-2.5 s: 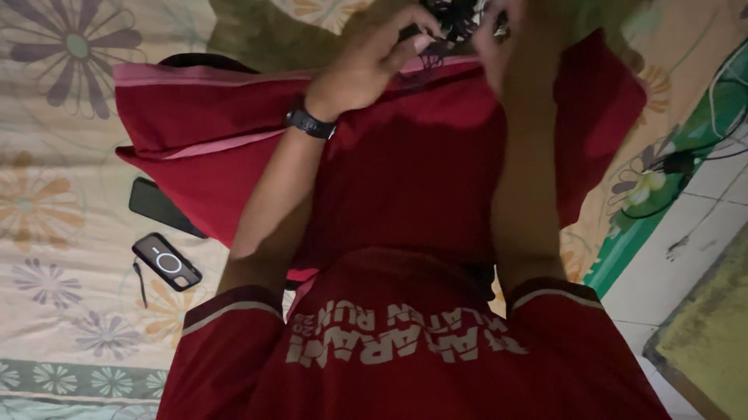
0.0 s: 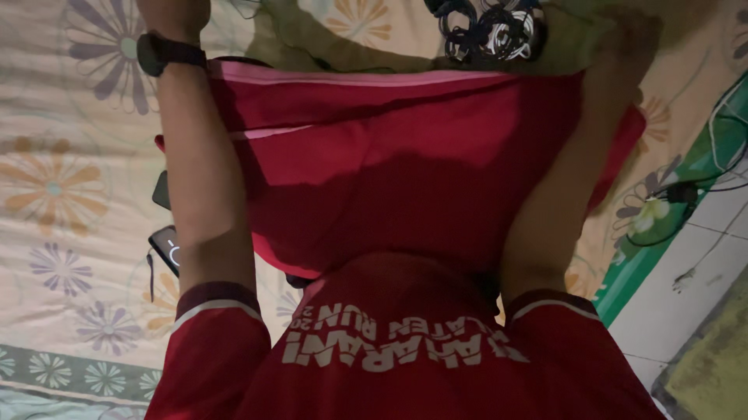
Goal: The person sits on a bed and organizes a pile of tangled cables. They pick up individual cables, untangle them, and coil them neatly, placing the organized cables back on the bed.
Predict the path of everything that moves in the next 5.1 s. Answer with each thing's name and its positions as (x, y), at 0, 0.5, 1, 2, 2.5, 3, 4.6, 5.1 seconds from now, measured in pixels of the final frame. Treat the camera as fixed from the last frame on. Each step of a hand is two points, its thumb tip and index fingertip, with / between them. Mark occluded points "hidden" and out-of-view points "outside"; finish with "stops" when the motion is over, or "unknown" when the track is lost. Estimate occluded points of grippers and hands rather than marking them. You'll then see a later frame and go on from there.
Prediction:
thin black earphone cable: hidden (234, 0) (258, 30) (392, 6) (397, 13) outside (428, 48) (551, 45)
right hand: (628, 26)/(620, 15) (469, 54)/(455, 34) (408, 69)/(413, 59) (481, 19)/(469, 46) (438, 52)/(427, 37) (524, 9)/(511, 27) unknown

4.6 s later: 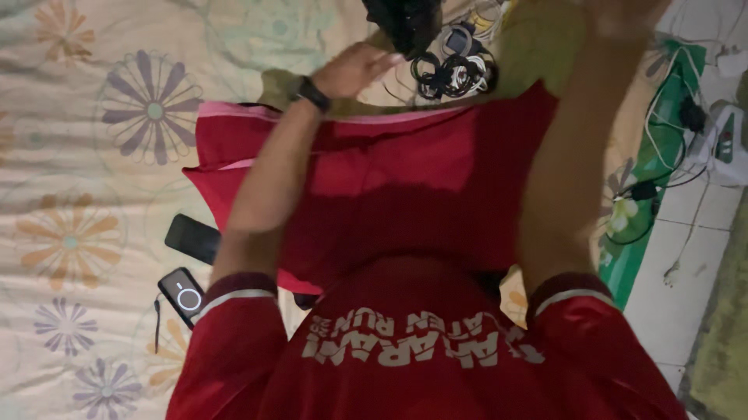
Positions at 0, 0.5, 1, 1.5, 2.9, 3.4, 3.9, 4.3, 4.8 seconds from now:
thin black earphone cable: (403, 61) (497, 46) (512, 55) (510, 65) (406, 92) (390, 63) (397, 69) (408, 72) (428, 113)
left hand: (398, 55)/(370, 72) (382, 66)/(354, 82) (386, 61)/(358, 76) (388, 72)/(379, 81) (382, 65)/(398, 82) (386, 62)/(405, 71) (402, 85)/(405, 105) (422, 99)/(423, 104) (437, 115)/(441, 56)

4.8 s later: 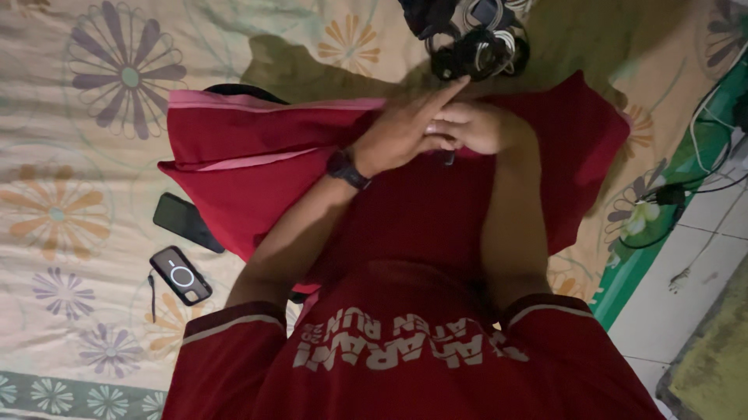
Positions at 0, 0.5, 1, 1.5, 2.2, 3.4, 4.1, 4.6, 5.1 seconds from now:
thin black earphone cable: (442, 134) (430, 84) (416, 82) (416, 65) (414, 63) (394, 52) (400, 54) (392, 59) (428, 76)
left hand: (452, 140)/(462, 79) (411, 90)/(404, 104) (401, 70)/(406, 89) (410, 87)/(417, 78) (417, 94)/(412, 64) (399, 50)/(409, 54) (414, 68)/(424, 79) (399, 56)/(413, 60) (424, 96)/(434, 96)
right hand: (434, 124)/(426, 129) (515, 60)/(515, 72) (469, 40)/(456, 62) (419, 59)/(414, 65) (418, 63)/(412, 66) (411, 79)/(399, 82) (413, 77)/(406, 89) (422, 73)/(413, 88) (428, 86)/(413, 67)

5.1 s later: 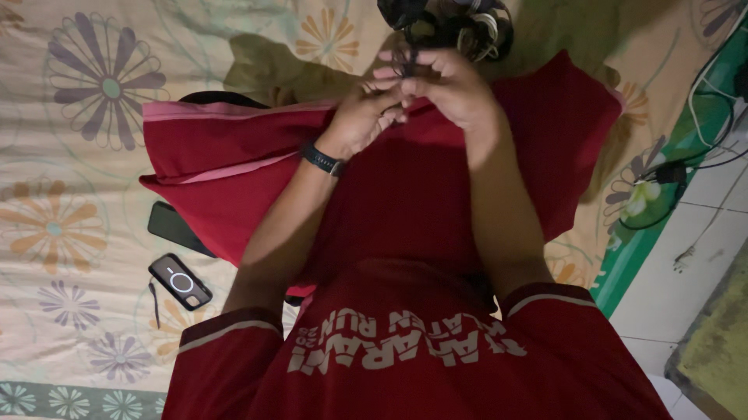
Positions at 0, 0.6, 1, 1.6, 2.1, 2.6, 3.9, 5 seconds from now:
thin black earphone cable: (404, 70) (407, 101) (406, 97) (413, 81) (423, 79) (428, 86) (351, 34) (382, 59)
coiled yellow cable: hidden hidden hidden hidden outside outside (426, 15) (422, 50)
left hand: (404, 90)/(414, 90) (410, 94)/(415, 104) (405, 90)/(416, 96) (410, 89)/(421, 89) (416, 95)/(422, 104) (424, 102)/(431, 103) (385, 53)/(383, 38) (398, 65)/(405, 71)
right hand: (403, 81)/(388, 62) (428, 70)/(425, 67) (429, 65)/(424, 64) (427, 65)/(427, 50) outside outside (427, 60)/(431, 48) (404, 83)/(398, 72)

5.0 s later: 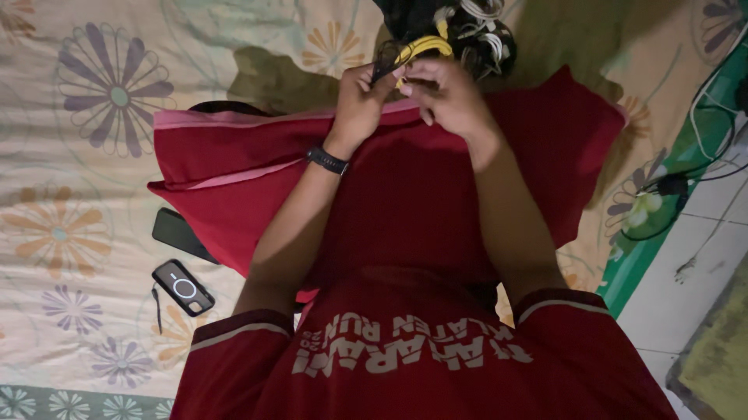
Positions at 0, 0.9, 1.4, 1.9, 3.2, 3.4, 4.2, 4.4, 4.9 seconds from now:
thin black earphone cable: (382, 65) (371, 61) (388, 73) (402, 83) (382, 68) (384, 69) (376, 71) (380, 72) (357, 66)
coiled yellow cable: (421, 56) (416, 57) (421, 52) (432, 53) (413, 44) (413, 41) (412, 50) (415, 49) (403, 48)
left hand: (398, 71)/(405, 76) (388, 67)/(393, 82) (388, 80)/(390, 86) (394, 86)/(405, 72) (386, 75)/(394, 75) (383, 75)/(395, 75) (392, 73)/(398, 71) (390, 78)/(400, 67) (381, 64)/(386, 77)
right hand: (403, 87)/(398, 78) (408, 73)/(407, 75) (413, 75)/(407, 80) (419, 80)/(414, 75) (400, 81)/(401, 76) (406, 79)/(402, 77) (422, 73)/(421, 82) (411, 86)/(410, 83) (395, 85)/(399, 84)

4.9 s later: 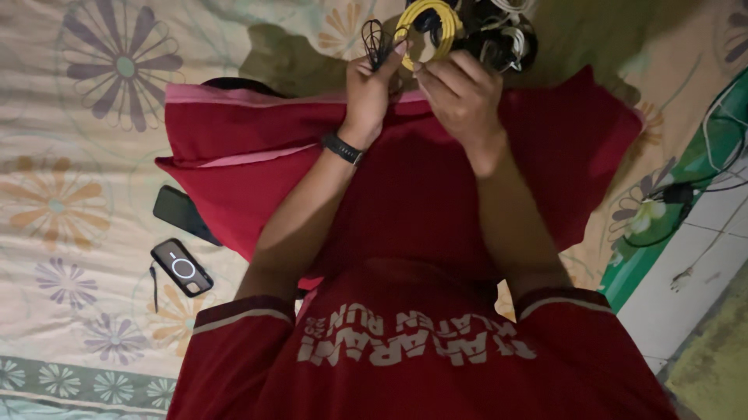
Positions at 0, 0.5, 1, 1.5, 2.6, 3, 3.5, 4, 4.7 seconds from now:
thin black earphone cable: (375, 49) (376, 52) (410, 75) (411, 79) (392, 63) (396, 66) (395, 61) (345, 41) (369, 42)
coiled yellow cable: (424, 34) (419, 31) (445, 41) (449, 45) (428, 44) (437, 48) (438, 47) (394, 35) (337, 39)
small rubber band: (417, 65) (425, 78) (431, 89) hidden (425, 68) (432, 70) (438, 71) (406, 122) (443, 66)
left hand: (400, 48)/(405, 62) (396, 56)/(403, 54) (416, 75)/(428, 62) (418, 80)/(430, 74) (409, 66)/(418, 72) (414, 70)/(421, 67) (415, 68)/(419, 77) (367, 39)/(373, 52) (369, 35)/(383, 72)
right hand: (415, 71)/(418, 71) (430, 62)/(427, 64) (436, 65)/(429, 64) (432, 80)/(426, 78) (436, 69)/(435, 69) (438, 67)/(436, 69) (433, 71)/(432, 67) (418, 119)/(423, 117) (447, 63)/(441, 62)

